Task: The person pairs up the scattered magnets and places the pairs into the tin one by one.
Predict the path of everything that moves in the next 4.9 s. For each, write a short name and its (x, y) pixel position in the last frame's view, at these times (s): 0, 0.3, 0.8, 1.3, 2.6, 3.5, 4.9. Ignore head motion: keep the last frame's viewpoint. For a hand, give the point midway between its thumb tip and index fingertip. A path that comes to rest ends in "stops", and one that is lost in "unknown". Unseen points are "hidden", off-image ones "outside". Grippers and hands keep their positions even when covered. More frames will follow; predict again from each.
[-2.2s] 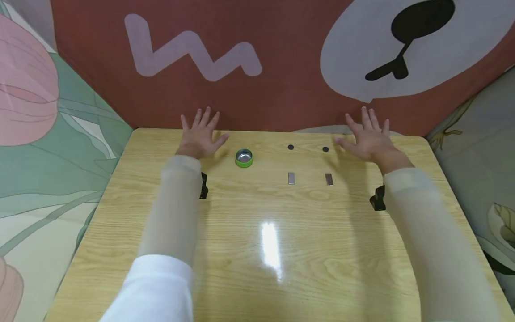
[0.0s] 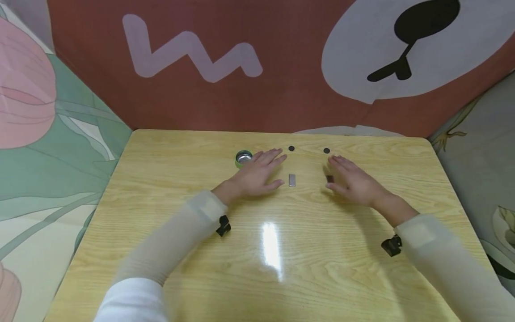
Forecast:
silver rectangular magnet: (292, 180) (292, 180) (292, 180) (292, 180) (300, 179) stops
silver rectangular magnet: (330, 180) (330, 180) (330, 180) (329, 181) (321, 179) (308, 178) (307, 177)
left hand: (287, 168) (291, 172) (294, 176) (295, 180) (303, 178) stops
right hand: (331, 171) (329, 177) (331, 180) (333, 180) (323, 178) (311, 178) (307, 177)

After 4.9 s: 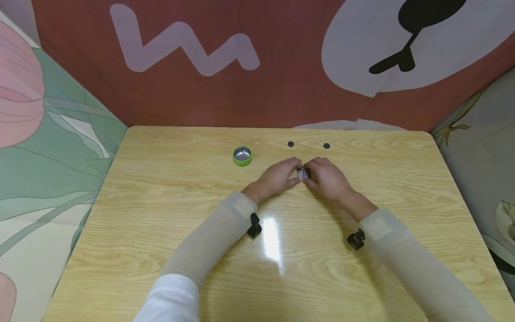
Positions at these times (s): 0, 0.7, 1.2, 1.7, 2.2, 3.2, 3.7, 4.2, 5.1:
left hand: (305, 174) (304, 174) (306, 174) (301, 165) (289, 157) (245, 144) stops

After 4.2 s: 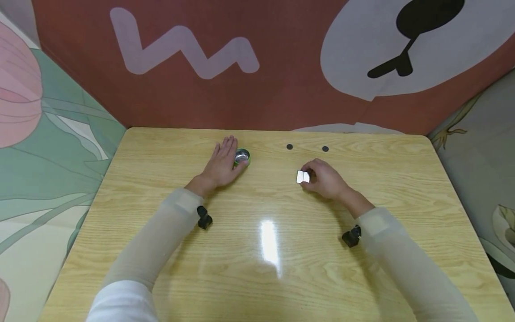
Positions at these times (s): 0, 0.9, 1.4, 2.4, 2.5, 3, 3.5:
silver rectangular magnet: (300, 177) (298, 177) (295, 176) (282, 167) (281, 166) (274, 163) (268, 160)
silver rectangular magnet: (307, 177) (304, 179) (301, 177) (289, 168) (287, 167) (281, 164) (275, 161)
right hand: (304, 178) (302, 178) (299, 177) (286, 169) (285, 168) (279, 165) (273, 162)

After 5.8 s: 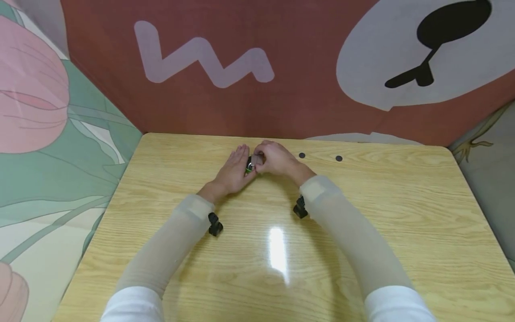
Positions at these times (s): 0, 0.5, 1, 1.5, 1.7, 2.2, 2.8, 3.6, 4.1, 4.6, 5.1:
right hand: (257, 160) (255, 161) (254, 160) (257, 154) (258, 156) (258, 158) (258, 156) (264, 148) (276, 147) (294, 145) (311, 147)

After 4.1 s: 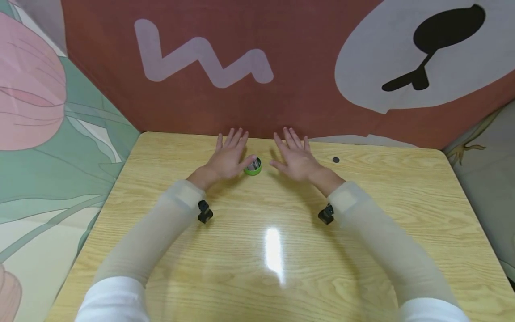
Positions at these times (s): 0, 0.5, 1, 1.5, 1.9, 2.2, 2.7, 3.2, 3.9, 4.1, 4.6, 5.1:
left hand: (253, 143) (263, 143) (279, 143) (297, 148) (302, 149) (304, 152) (306, 156) (303, 160) stops
right hand: (274, 147) (292, 146) (309, 148) (325, 148) (330, 150) (333, 153) (337, 163) (339, 160) (339, 161) (339, 161) (339, 160) (329, 162)

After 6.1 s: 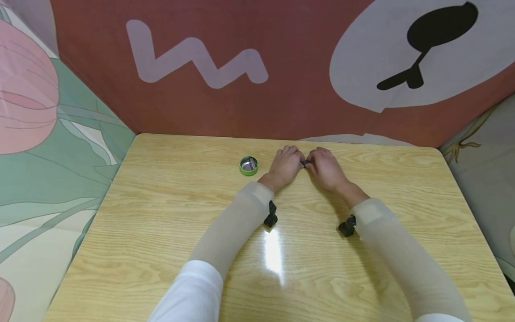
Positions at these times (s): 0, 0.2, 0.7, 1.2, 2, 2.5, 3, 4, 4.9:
left hand: (307, 164) (307, 164) (306, 164) (304, 165) (304, 164) (305, 161) (303, 156) (271, 150) (255, 157)

